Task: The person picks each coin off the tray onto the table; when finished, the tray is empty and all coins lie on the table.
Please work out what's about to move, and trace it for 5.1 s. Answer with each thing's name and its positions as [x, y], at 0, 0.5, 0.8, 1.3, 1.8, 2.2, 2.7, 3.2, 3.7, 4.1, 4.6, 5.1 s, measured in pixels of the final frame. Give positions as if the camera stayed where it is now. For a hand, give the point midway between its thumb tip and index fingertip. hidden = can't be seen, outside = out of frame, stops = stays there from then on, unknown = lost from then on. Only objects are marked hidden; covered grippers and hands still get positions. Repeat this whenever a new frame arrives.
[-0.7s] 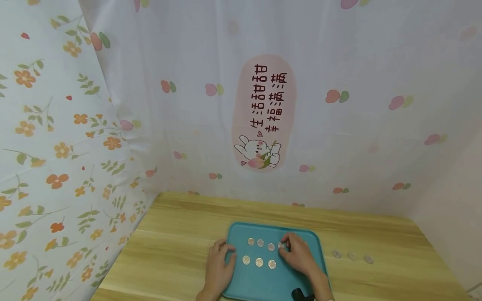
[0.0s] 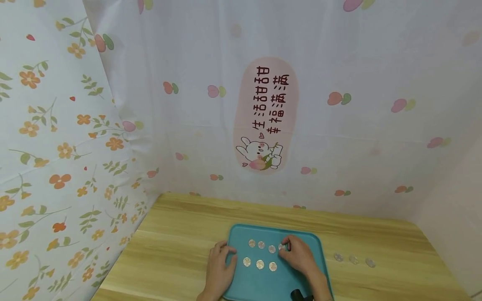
silver coin: [282, 247] [283, 246] [282, 246] [283, 247] [283, 245] [281, 245] [279, 246] [297, 237] [309, 236] [336, 244] [383, 257] [388, 264]
right hand: [284, 250] [284, 249] [285, 249] [286, 251] [283, 247] [280, 247] [280, 248] [299, 239] [311, 237] [339, 244] [390, 259] [397, 264]

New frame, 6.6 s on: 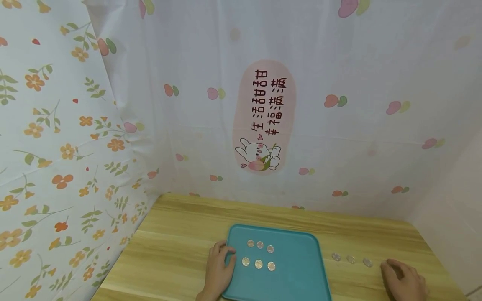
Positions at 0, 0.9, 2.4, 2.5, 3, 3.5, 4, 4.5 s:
right hand: [391, 262] [398, 260] [280, 245] [274, 247] [267, 265] [271, 268] stops

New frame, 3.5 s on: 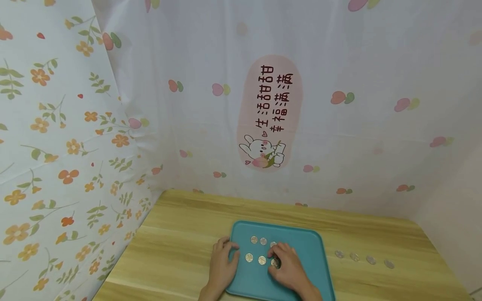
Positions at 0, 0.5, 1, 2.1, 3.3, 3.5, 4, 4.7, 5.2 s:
gold coin: [274, 263] [273, 259] [272, 260] [273, 258] [275, 257] [275, 258] [281, 261] [337, 254] [384, 266]
right hand: [274, 265] [276, 262] [275, 263] [276, 261] [275, 260] [274, 264] [281, 268] [339, 253] [388, 266]

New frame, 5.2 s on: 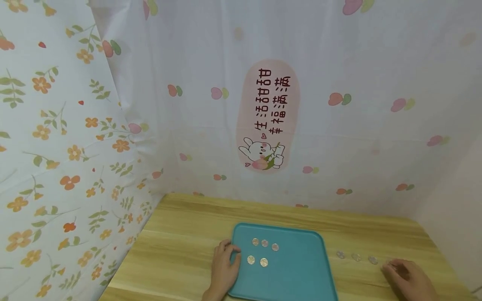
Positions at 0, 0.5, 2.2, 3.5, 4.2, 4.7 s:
gold coin: [386, 266] [403, 264] stops
right hand: [390, 266] [410, 265] unknown

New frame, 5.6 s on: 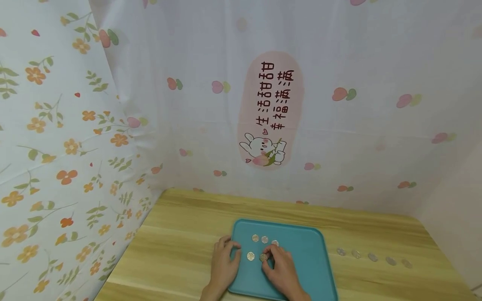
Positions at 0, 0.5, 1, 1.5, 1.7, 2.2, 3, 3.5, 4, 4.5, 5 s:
gold coin: [264, 257] [261, 257] [258, 262] [256, 261] [259, 258] [289, 261] [344, 268] stops
right hand: [266, 259] [262, 259] [259, 265] [257, 263] [260, 261] [289, 263] [347, 268] [346, 271] [348, 268] [349, 268] [320, 265]

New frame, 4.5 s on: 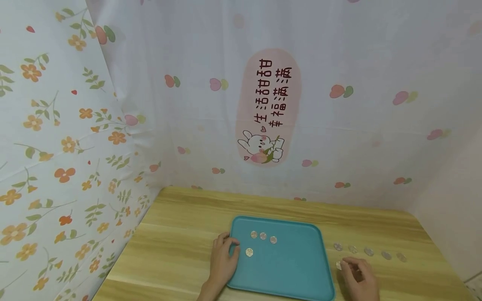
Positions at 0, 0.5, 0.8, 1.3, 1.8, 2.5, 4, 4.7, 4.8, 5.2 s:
right hand: [346, 263] [318, 260] [284, 256] [251, 252] [250, 256] [251, 256] [248, 259] [248, 258] [248, 257] [254, 252]

